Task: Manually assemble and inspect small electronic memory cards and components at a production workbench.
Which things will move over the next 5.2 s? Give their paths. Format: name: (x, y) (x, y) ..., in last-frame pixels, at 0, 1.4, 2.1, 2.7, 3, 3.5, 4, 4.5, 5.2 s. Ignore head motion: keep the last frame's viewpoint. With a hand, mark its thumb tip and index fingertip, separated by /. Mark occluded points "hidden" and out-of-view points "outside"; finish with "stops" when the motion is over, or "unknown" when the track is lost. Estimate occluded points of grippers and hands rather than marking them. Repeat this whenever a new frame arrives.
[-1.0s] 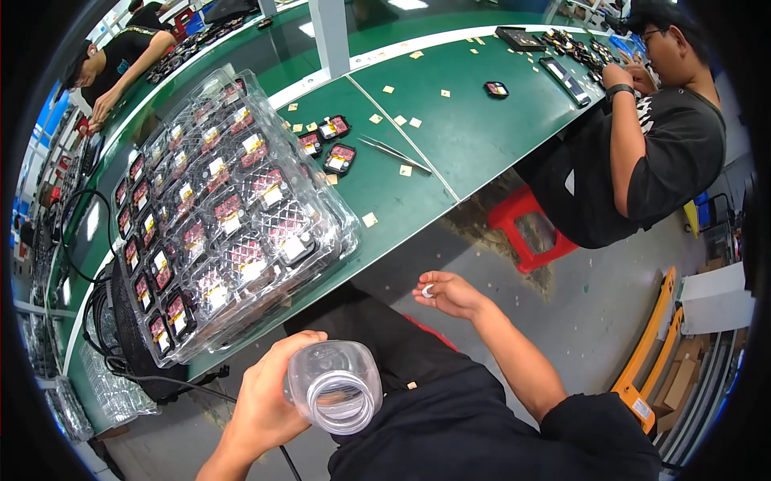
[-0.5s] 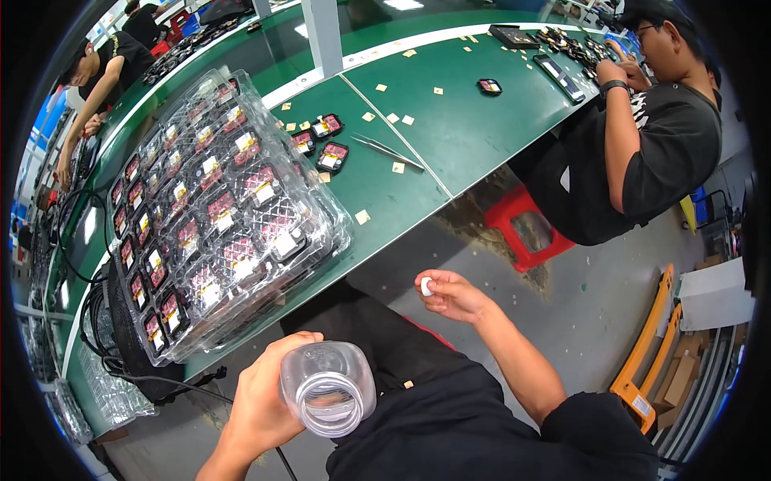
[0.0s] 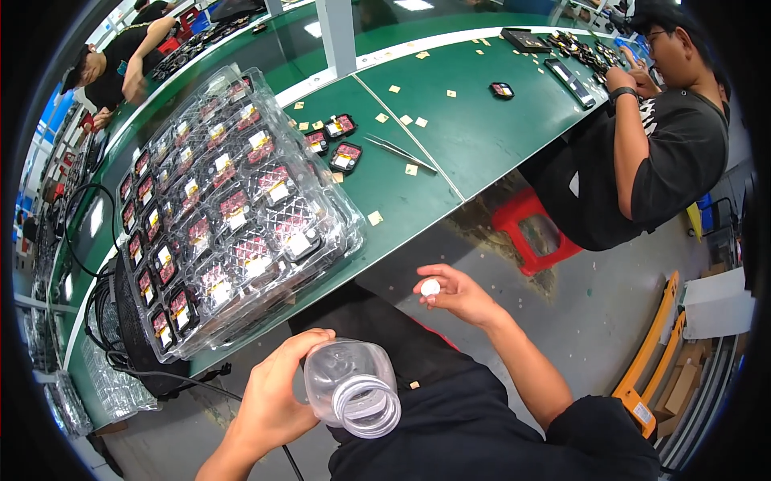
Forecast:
clear plastic water bottle: (351, 384) (343, 380) (346, 376) (352, 372) (358, 376) (352, 403) (350, 404) (367, 388) (375, 382)
white bottle cap: (430, 287) (415, 305) (434, 298) (424, 306) (422, 308) (465, 355) (461, 355) (457, 355) (426, 380)
left hand: (345, 395)/(328, 339) (350, 398)/(325, 334) (336, 393)/(325, 337) (348, 395)/(330, 341) (343, 398)/(329, 340) (346, 410)/(333, 356) (346, 411)/(332, 360) (344, 403)/(331, 352) (350, 413)/(343, 358)
right hand: (429, 298)/(419, 281) (422, 313)/(403, 288) (451, 304)/(420, 281) (427, 310)/(417, 303) (430, 314)/(411, 294) (497, 372)/(432, 322) unknown

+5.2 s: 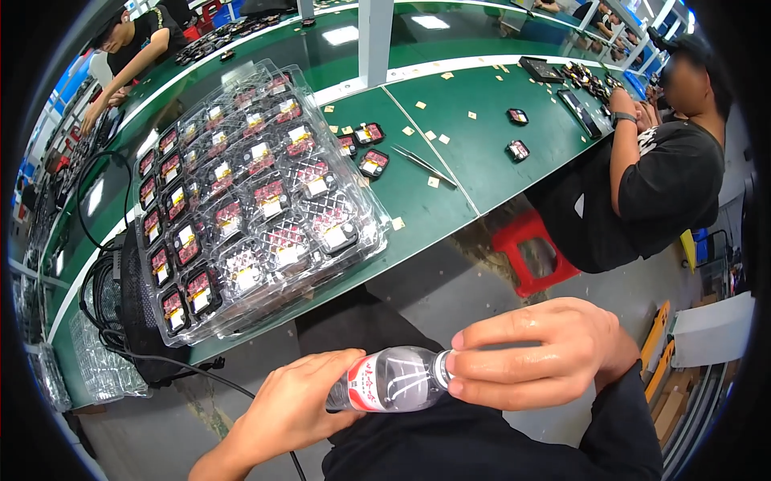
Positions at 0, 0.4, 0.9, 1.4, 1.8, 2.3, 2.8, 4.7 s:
clear plastic water bottle: (388, 380) (390, 381) (388, 438) (392, 397) (398, 425) (414, 441) (411, 427) (491, 265)
white bottle cap: (452, 370) (455, 368) (471, 444) (480, 376) (496, 420) (526, 438) (506, 429) (664, 128)
left hand: (360, 410)/(360, 354) (368, 424)/(370, 362) (342, 466)/(386, 411) (369, 445)/(388, 373) (365, 460)/(400, 394) (377, 473)/(417, 409) (388, 453)/(432, 389) (384, 381)/(337, 226)
right hand: (477, 373)/(465, 377) (485, 378)/(456, 363) (504, 456)/(499, 453) (483, 402)/(475, 355) (522, 432)/(515, 433) (541, 439)/(538, 445) (545, 439)/(531, 445) (645, 219)/(593, 214)

